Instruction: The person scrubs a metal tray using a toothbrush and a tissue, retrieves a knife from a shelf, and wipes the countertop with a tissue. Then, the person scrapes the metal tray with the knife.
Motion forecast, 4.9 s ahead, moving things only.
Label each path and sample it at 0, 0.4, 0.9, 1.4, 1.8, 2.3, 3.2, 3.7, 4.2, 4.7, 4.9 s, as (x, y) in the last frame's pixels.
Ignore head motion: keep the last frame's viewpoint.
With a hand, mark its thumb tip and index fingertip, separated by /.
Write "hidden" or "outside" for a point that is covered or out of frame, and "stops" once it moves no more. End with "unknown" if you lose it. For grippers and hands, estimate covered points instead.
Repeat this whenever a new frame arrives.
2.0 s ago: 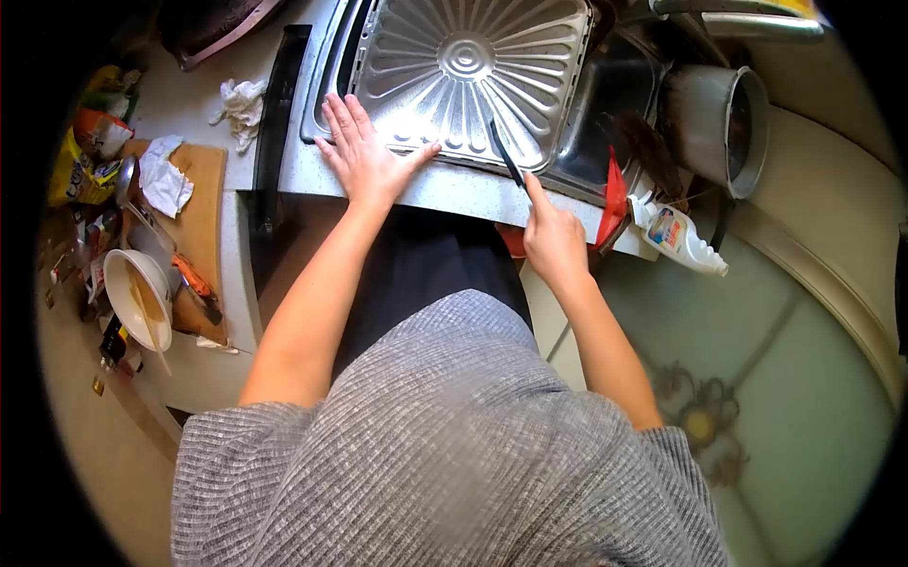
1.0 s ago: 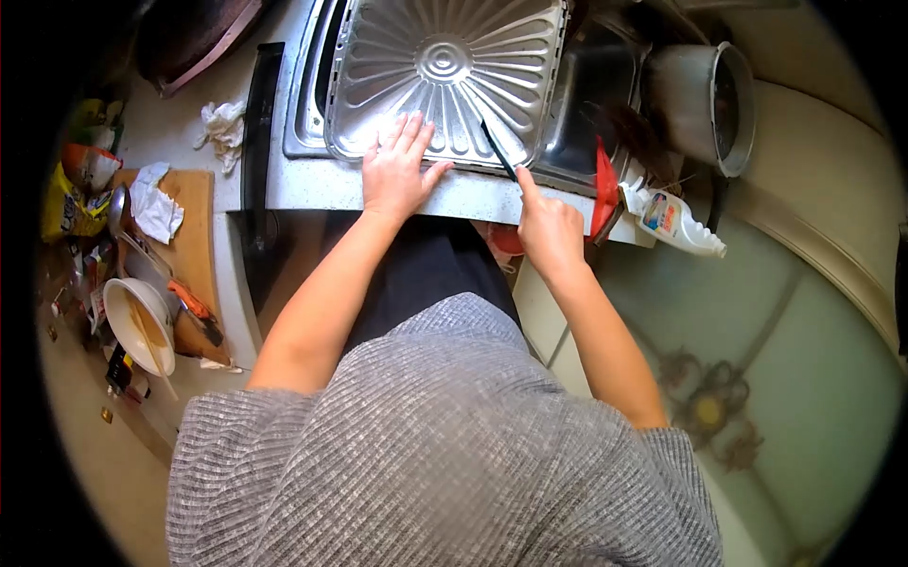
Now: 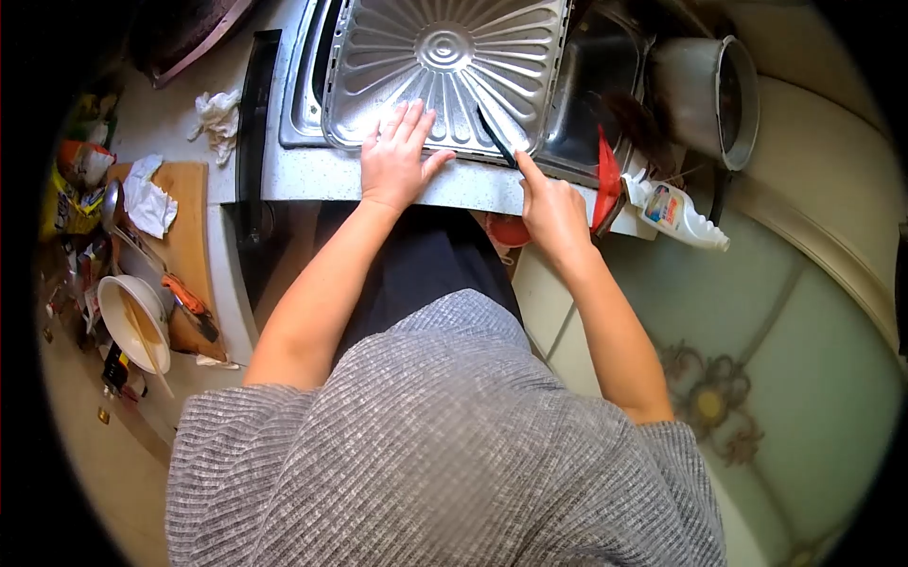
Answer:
kitchen knife with dark blade: (504, 150) (505, 149) (513, 166) (505, 152) (501, 146) (496, 140) (527, 120) (513, 122) (525, 122) (533, 143) (530, 136)
right hand: (532, 193)/(527, 161) (531, 192)/(526, 160) (540, 204)/(532, 171) (531, 194)/(524, 161) (530, 200)/(519, 161) (527, 191)/(517, 156) (542, 165)/(539, 138) (539, 177)/(528, 142) (554, 174)/(542, 139) (568, 192)/(550, 155) (570, 189)/(548, 150)

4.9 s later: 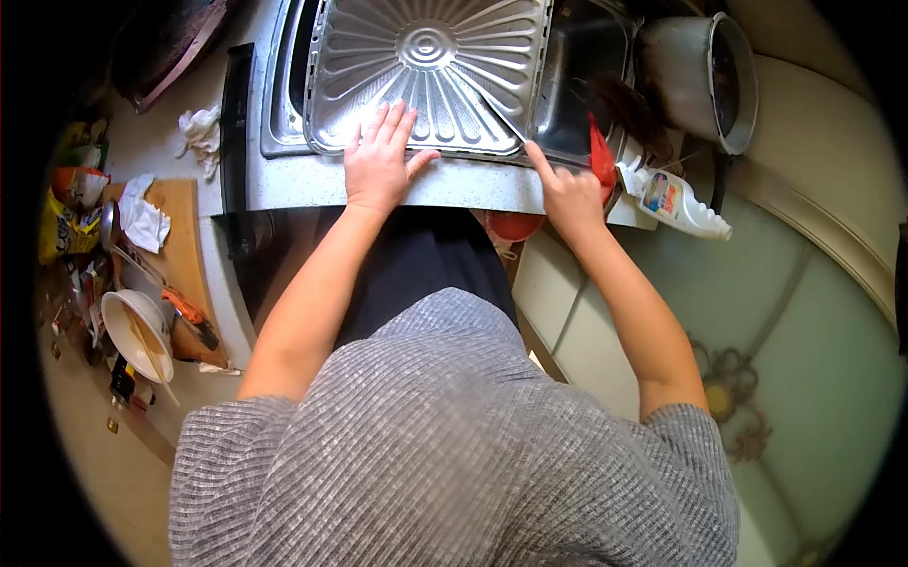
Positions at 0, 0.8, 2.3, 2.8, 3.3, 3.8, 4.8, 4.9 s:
kitchen knife with dark blade: (512, 129) (513, 146) (525, 136) (533, 154) (540, 159) (540, 158) (530, 159) (545, 157)
right hand: (558, 181)/(532, 142) (547, 188)/(534, 158) (568, 191)/(548, 157) (581, 207)/(556, 174) (583, 200)/(570, 173) (591, 202)/(564, 168) (585, 202)/(559, 171) (591, 200)/(567, 170)

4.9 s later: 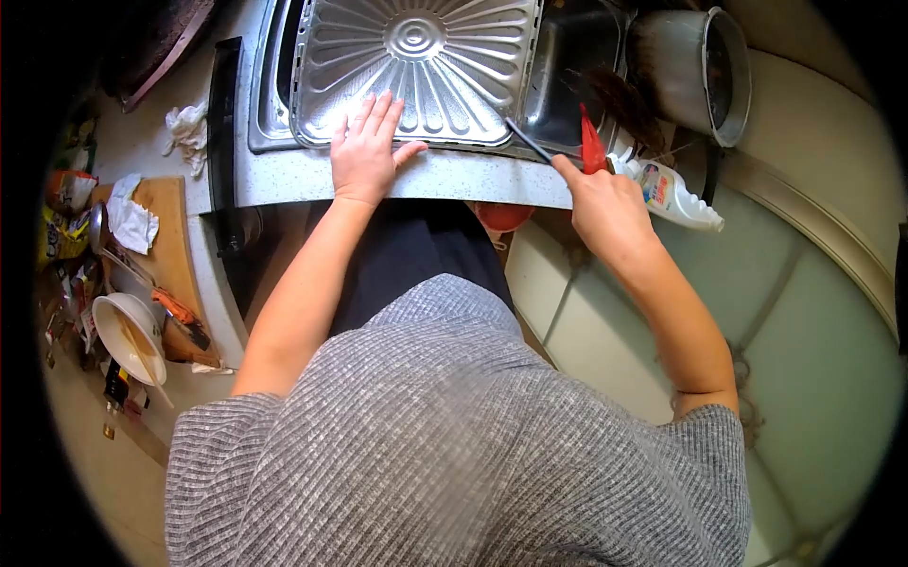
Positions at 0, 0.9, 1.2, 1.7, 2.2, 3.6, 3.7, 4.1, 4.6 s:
kitchen knife with dark blade: (536, 147) (473, 92) (493, 129) (469, 139) (465, 134) (468, 131) (464, 118) (462, 121) (474, 140)
right hand: (583, 191)/(558, 161) (522, 140)/(500, 111) (538, 168)/(515, 136) (508, 185)/(493, 151) (500, 186)/(487, 146) (501, 183)/(491, 143) (500, 172)/(490, 134) (493, 175)/(483, 140) (507, 192)/(496, 155)

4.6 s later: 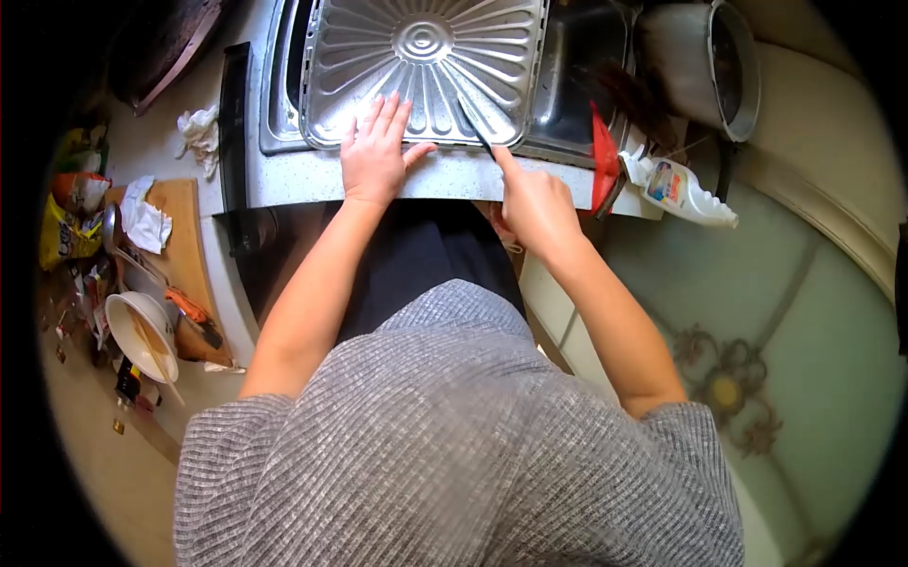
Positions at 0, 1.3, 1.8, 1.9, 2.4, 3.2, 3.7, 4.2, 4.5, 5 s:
kitchen knife with dark blade: (482, 137) (487, 142) (461, 141) (451, 112) (443, 93) (446, 121) (442, 95) (437, 81) (450, 109) (441, 95)
right hand: (517, 189)/(505, 152) (525, 198)/(510, 161) (493, 188)/(482, 149) (484, 164)/(473, 128) (471, 140)/(460, 109) (477, 164)/(465, 131) (467, 134)/(463, 111) (464, 123)/(457, 96) (479, 154)/(469, 120) (467, 139)/(462, 108)

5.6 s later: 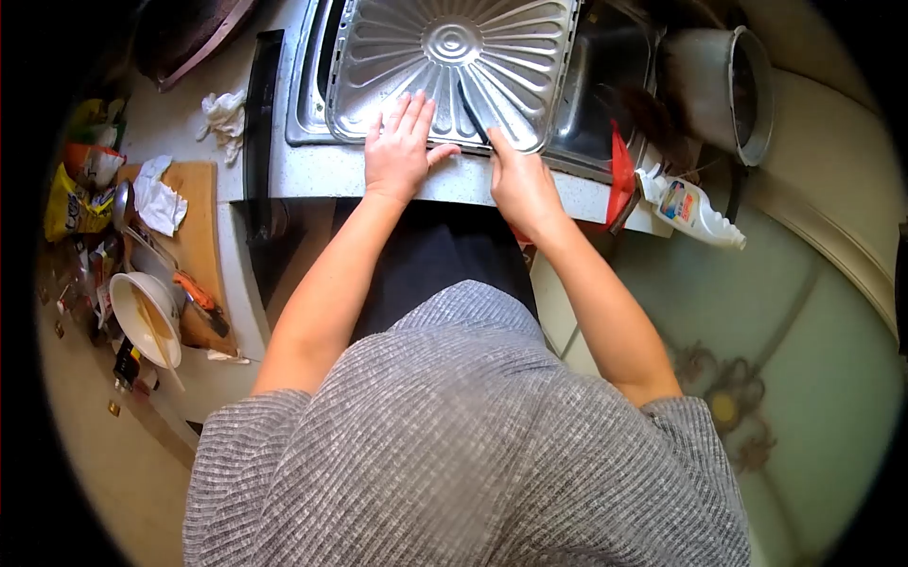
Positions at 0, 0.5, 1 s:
kitchen knife with dark blade: (477, 122) (488, 161) (477, 144)
right hand: (506, 167)/(496, 135) (521, 195)/(510, 169) (506, 186)/(498, 158)

